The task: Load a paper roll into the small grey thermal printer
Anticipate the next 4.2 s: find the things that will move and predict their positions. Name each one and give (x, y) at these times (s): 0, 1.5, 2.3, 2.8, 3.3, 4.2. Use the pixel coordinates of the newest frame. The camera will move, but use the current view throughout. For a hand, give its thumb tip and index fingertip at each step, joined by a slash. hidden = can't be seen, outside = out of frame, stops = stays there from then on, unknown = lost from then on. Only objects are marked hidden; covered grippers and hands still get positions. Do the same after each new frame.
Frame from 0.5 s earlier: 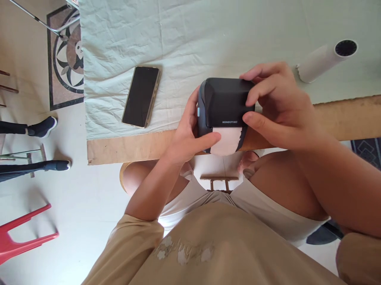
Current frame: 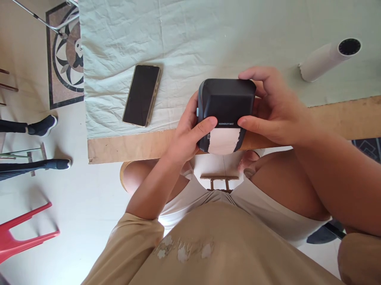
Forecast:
white paper roll with narrow core: (224, 139) (236, 108) (274, 84) stops
white paper roll with wide black core: (329, 59) (329, 59) (329, 59) (371, 28) (258, 79) (230, 118)
left hand: (211, 116)/(214, 95) (212, 112)/(221, 93) (207, 105)/(217, 94) (213, 103)/(220, 92) (209, 97)/(218, 95) (224, 127)/(216, 93)
right hand: (235, 124)/(232, 82) (236, 118)/(236, 91) unknown

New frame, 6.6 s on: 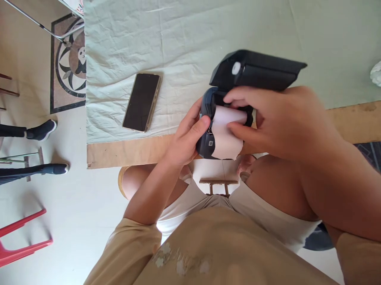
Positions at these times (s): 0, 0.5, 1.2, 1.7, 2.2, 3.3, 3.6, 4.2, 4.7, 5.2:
small grey thermal printer: (223, 123) (223, 120) (223, 120) (222, 120) (221, 119) (221, 119) (222, 118) (225, 115) (223, 119) (225, 118)
white paper roll with narrow core: (269, 93) (269, 93) (269, 93) (286, 84) (249, 102) (224, 122) (221, 142) (227, 142) (221, 146) (224, 146)
white paper roll with wide black core: (229, 120) (267, 101) (324, 71) stops
left hand: (208, 114)/(219, 98) (209, 106)/(214, 104) (209, 107)/(214, 105) (209, 106)/(213, 104) (205, 104)/(212, 103) (224, 136)/(211, 97) (227, 137)/(211, 96) (223, 145)/(206, 87) (213, 123)/(214, 100) (191, 98)/(212, 104)

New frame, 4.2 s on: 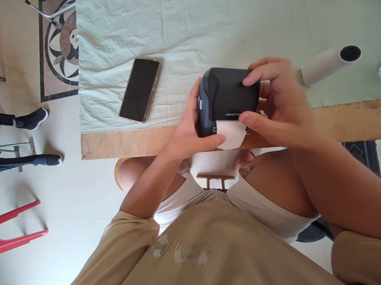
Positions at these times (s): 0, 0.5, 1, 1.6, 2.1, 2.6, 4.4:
white paper roll with narrow core: (230, 133) (224, 136) (226, 137) (230, 106) (235, 107) (339, 41) hidden
white paper roll with wide black core: (330, 65) (330, 65) (330, 65) (330, 65) (330, 65) hidden (246, 91)
left hand: (225, 137)/(209, 77) (217, 113)/(217, 90) (193, 85)/(215, 95) (208, 98)/(219, 92) (217, 112)/(228, 88) (211, 100)/(218, 91) (212, 98)/(217, 92)
right hand: (232, 118)/(235, 87) (229, 121)/(230, 77) (243, 117)/(240, 71) (282, 75)/(280, 78) (233, 113)/(227, 91) (369, 26)/(322, 18) (238, 105)/(239, 91)

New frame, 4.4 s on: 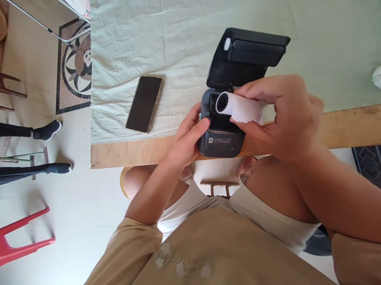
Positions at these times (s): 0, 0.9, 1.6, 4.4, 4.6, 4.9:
white paper roll with wide black core: (239, 108) (230, 125) (226, 150) (318, 68) stops
left hand: (210, 112)/(216, 104) (225, 140)/(216, 104) (225, 137)/(216, 99) (210, 122)/(215, 104) (208, 122)/(213, 102) (207, 123)/(212, 102)
right hand: (236, 116)/(235, 105) (266, 97)/(294, 45) (231, 138)/(233, 88) (297, 88)/(347, 37) (257, 110)/(265, 79) (253, 104)/(262, 73)

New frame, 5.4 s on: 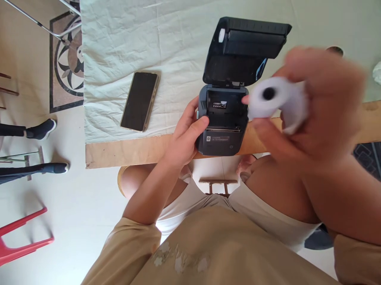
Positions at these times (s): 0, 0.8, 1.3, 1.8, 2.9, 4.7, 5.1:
white paper roll with narrow core: hidden (215, 123) (225, 125) (223, 131) (221, 157) (217, 147) (222, 128)
left hand: (204, 118)/(207, 99) (211, 130)/(210, 98) (218, 139)/(212, 99) (215, 134)/(208, 96) (220, 119)/(219, 107) (205, 96)/(204, 125) (194, 100)/(216, 108)
right hand: (253, 116)/(251, 74) (221, 152)/(230, 142) unknown

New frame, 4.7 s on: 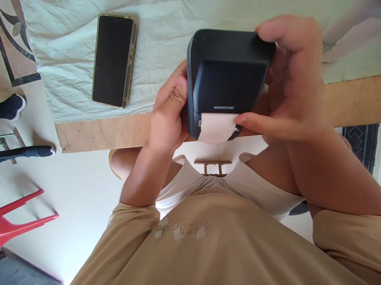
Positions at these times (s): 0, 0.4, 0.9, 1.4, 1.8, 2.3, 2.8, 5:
small grey thermal printer: (227, 84) (225, 86) (224, 88) (221, 86) (222, 86) (221, 89) (221, 90) (217, 88)
white paper roll with narrow core: (218, 126) (228, 92) (230, 82) hidden (302, 46) (290, 46) (290, 46) hidden
white paper roll with wide black core: (354, 28) (354, 28) (354, 28) (354, 28) (354, 28) (354, 28) hidden (248, 63)
left hand: (201, 45)/(199, 96) (183, 52)/(216, 69) (206, 68)/(224, 63) (176, 77)/(210, 67) (186, 79)/(211, 62) (189, 84)/(206, 69) (192, 84)/(209, 68) (185, 69)/(210, 68)

